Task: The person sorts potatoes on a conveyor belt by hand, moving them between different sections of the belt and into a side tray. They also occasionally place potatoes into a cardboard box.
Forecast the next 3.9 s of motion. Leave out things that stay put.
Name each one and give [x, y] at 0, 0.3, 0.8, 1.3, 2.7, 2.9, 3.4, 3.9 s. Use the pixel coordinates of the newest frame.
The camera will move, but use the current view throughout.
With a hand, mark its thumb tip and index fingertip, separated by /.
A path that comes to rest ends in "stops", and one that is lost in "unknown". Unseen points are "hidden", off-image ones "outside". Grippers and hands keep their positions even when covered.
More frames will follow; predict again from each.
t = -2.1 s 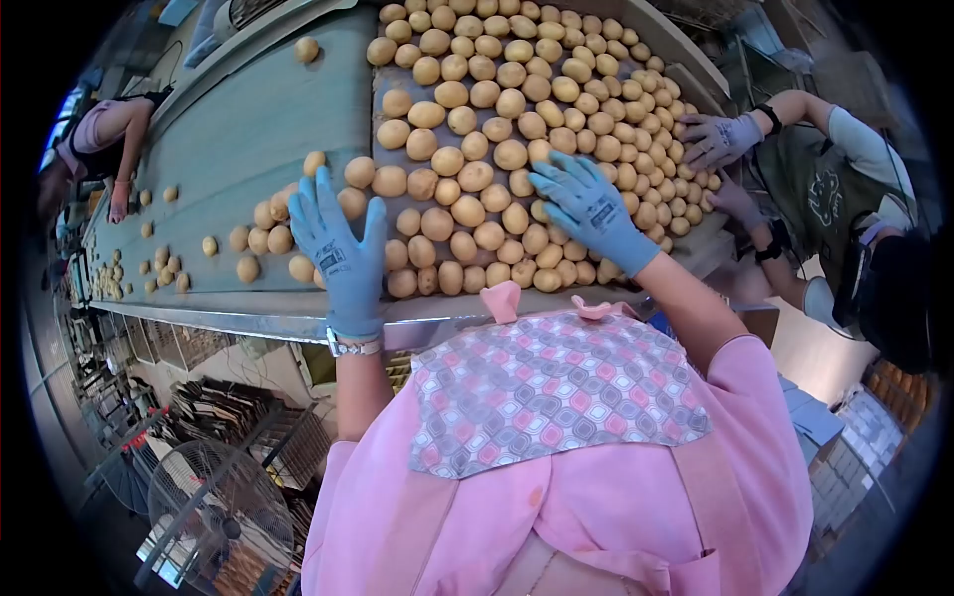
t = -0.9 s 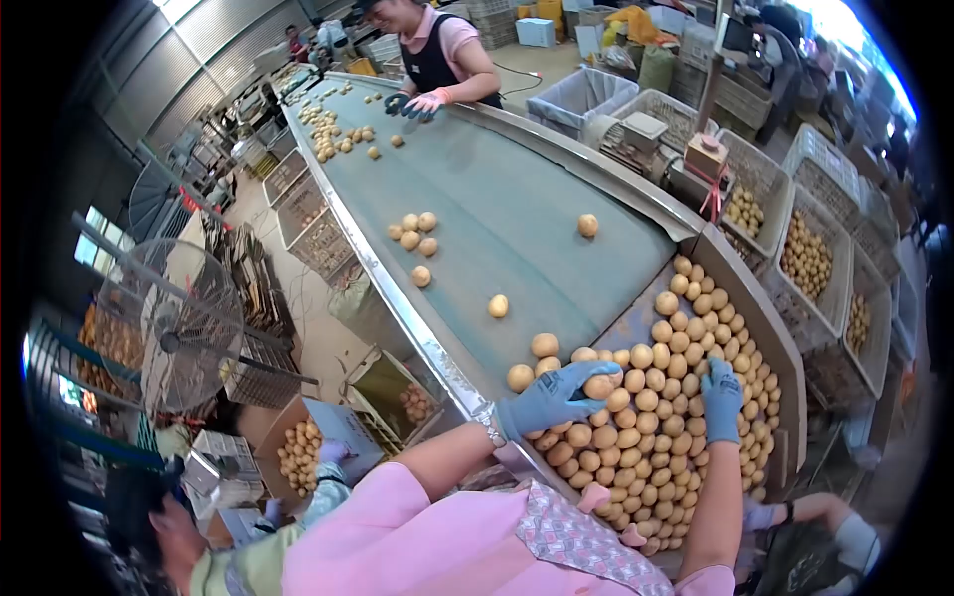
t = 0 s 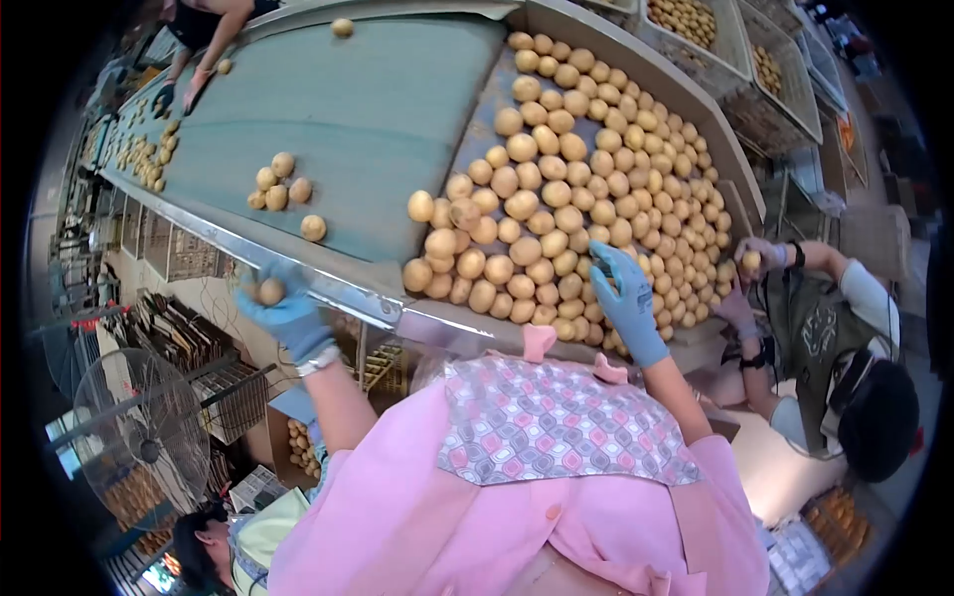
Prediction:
left hand: [245, 284]/[254, 266] [279, 316]/[290, 315] [313, 210]/[260, 202] [462, 206]/[462, 169] [387, 197]/[366, 162] [392, 195]/[370, 159] [451, 209]/[431, 159] [471, 212]/[460, 156]
right hand: [592, 271]/[593, 242] [579, 286]/[577, 262] [485, 176]/[478, 161] [658, 71]/[658, 41] [565, 193]/[584, 157] [602, 194]/[618, 168] [546, 124]/[537, 112] [537, 169]/[536, 142]

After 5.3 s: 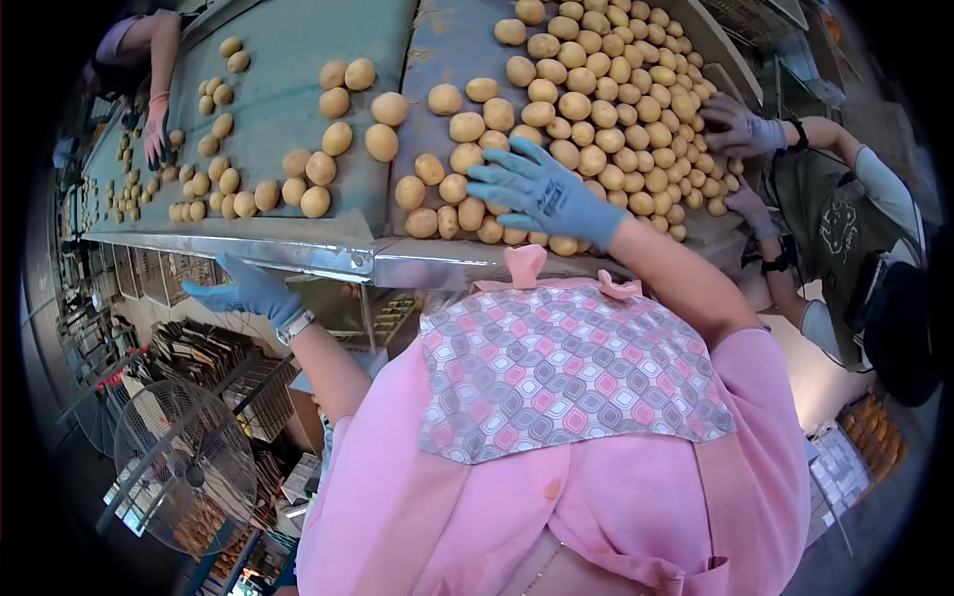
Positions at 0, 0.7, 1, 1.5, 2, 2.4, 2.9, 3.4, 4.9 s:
left hand: [224, 251]/[189, 279] [294, 150]/[239, 134] [360, 151]/[324, 111] [243, 315]/[244, 305] [204, 235]/[186, 220] [426, 214]/[430, 178] [288, 161]/[254, 130] [361, 150]/[345, 106] [182, 223]/[163, 205]
right hand: [507, 194]/[487, 160] [432, 233]/[408, 233] [437, 200]/[419, 155] [575, 130]/[567, 107] [551, 126]/[552, 104] [587, 6]/outside [417, 148]/[413, 99] [532, 59]/[543, 44] [390, 151]/[382, 123]

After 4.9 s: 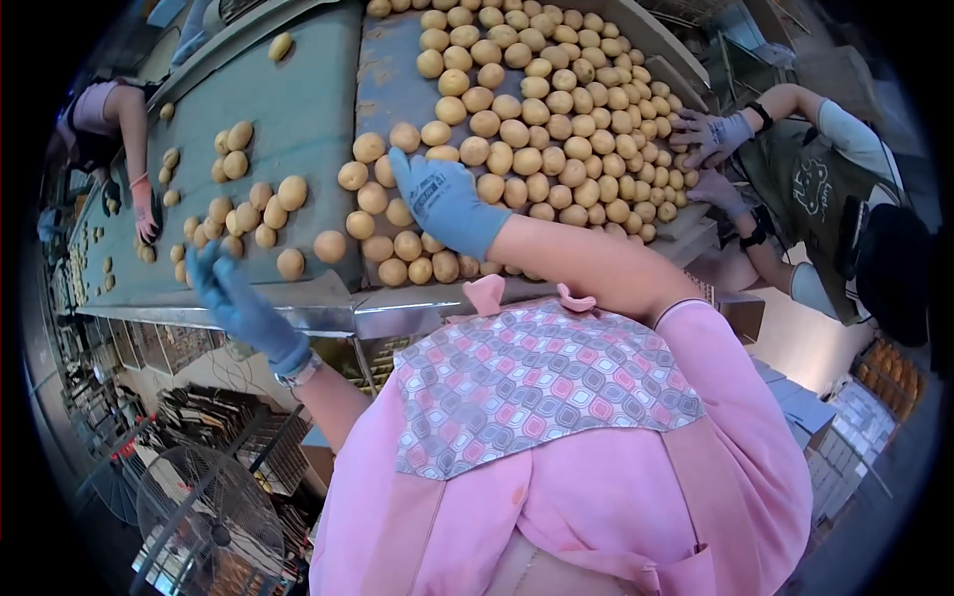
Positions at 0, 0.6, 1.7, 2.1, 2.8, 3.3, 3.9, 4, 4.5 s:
left hand: [226, 260]/[201, 245] [208, 339]/[194, 345] [220, 227]/[184, 204] [240, 206]/[213, 175] [343, 211]/[352, 164] [328, 183]/[290, 138] [189, 375]/[180, 373] [223, 376]/[218, 375] [225, 371]/[214, 382]
right hand: [414, 187]/[404, 162] [532, 233]/[520, 199] [496, 152]/[486, 122] [422, 57]/[414, 46] [529, 22]/[518, 11] [490, 12]/outside [537, 101]/[530, 80] [553, 40]/[550, 14] [484, 42]/[479, 12]

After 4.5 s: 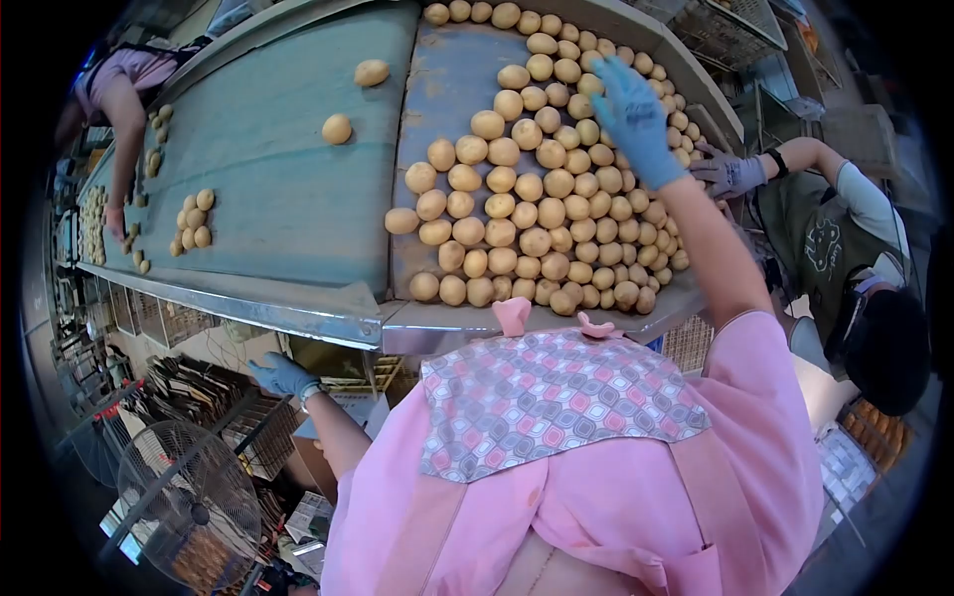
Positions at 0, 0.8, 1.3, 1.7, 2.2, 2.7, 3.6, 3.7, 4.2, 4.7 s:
left hand: [263, 352]/[247, 361] [342, 215]/[324, 169] [324, 220]/[294, 181] [354, 207]/[331, 167] [373, 204]/[369, 167] [368, 213]/[364, 181] [288, 355]/[279, 364] [282, 347]/[268, 366] [416, 260]/[416, 227] [409, 233]/[398, 194]
right hand: [596, 92]/[597, 63] [605, 225]/[609, 185] [565, 138]/[565, 102] [475, 261]/[453, 230] [563, 316]/[556, 308] [558, 304]/[553, 297] [541, 264]/[527, 244] [516, 220]/[501, 200] [505, 213]/[512, 200] [490, 302]/[454, 289]

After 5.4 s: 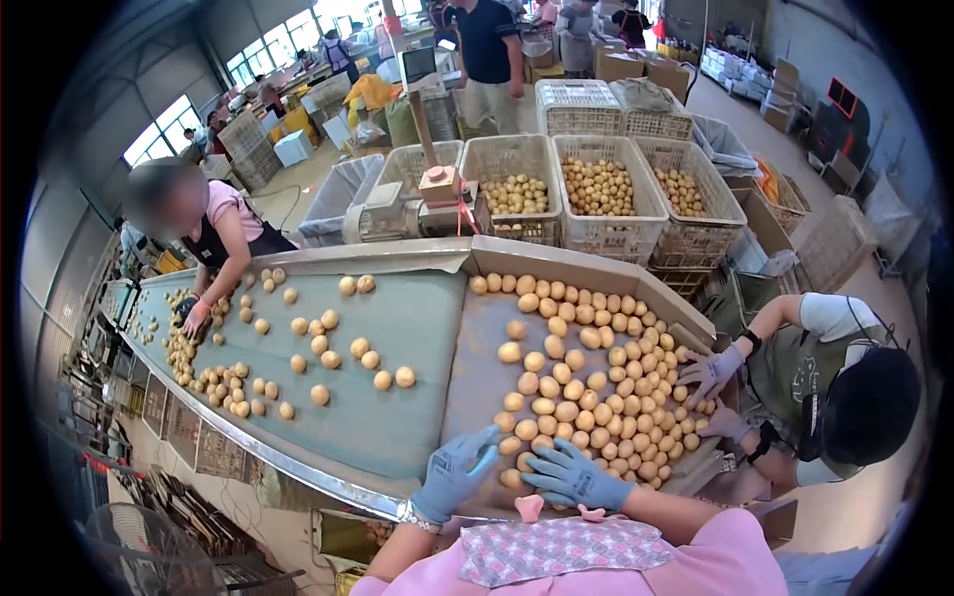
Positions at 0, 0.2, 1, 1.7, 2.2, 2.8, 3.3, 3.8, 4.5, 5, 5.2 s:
left hand: [496, 455]/[497, 430] [509, 486]/[512, 472] [453, 422]/[454, 407] [507, 492]/[517, 481] [477, 438]/[494, 425] [330, 526]/[321, 521] [315, 433]/[295, 416] [379, 421]/[358, 397] [374, 417]/[359, 397] [372, 418]/[355, 398] [370, 420]/[351, 398]
right hand: [545, 497]/[525, 477] [519, 435]/[518, 412] [611, 331]/[617, 317] [580, 431]/[575, 415] [520, 460]/[519, 418] [570, 475]/[562, 454] [540, 445]/[531, 431] [535, 437]/[532, 414] [556, 404]/[547, 394] [501, 495]/[475, 485] [496, 436]/[488, 420]

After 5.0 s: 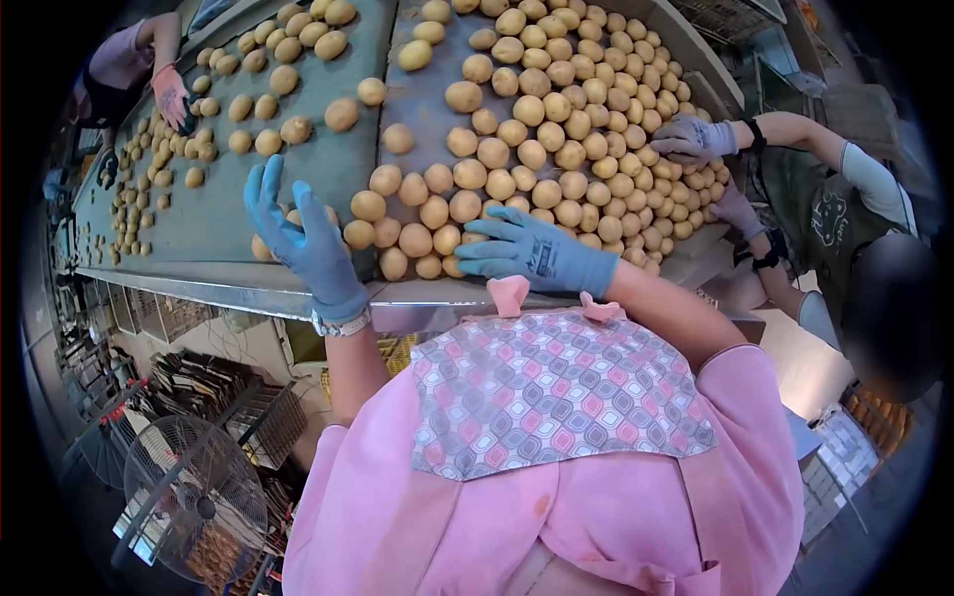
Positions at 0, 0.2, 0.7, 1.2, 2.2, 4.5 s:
left hand: [301, 188]/[271, 166] [298, 191]/[266, 169] [323, 179]/[312, 152] [323, 177]/[313, 150] [380, 184]/[377, 146] [601, 282]/[611, 250]
right hand: [498, 264]/[464, 254] [487, 179]/[475, 156] [473, 124]/[463, 108] [499, 46]/[483, 36] [414, 122]/[408, 73] [678, 332]/[666, 291]

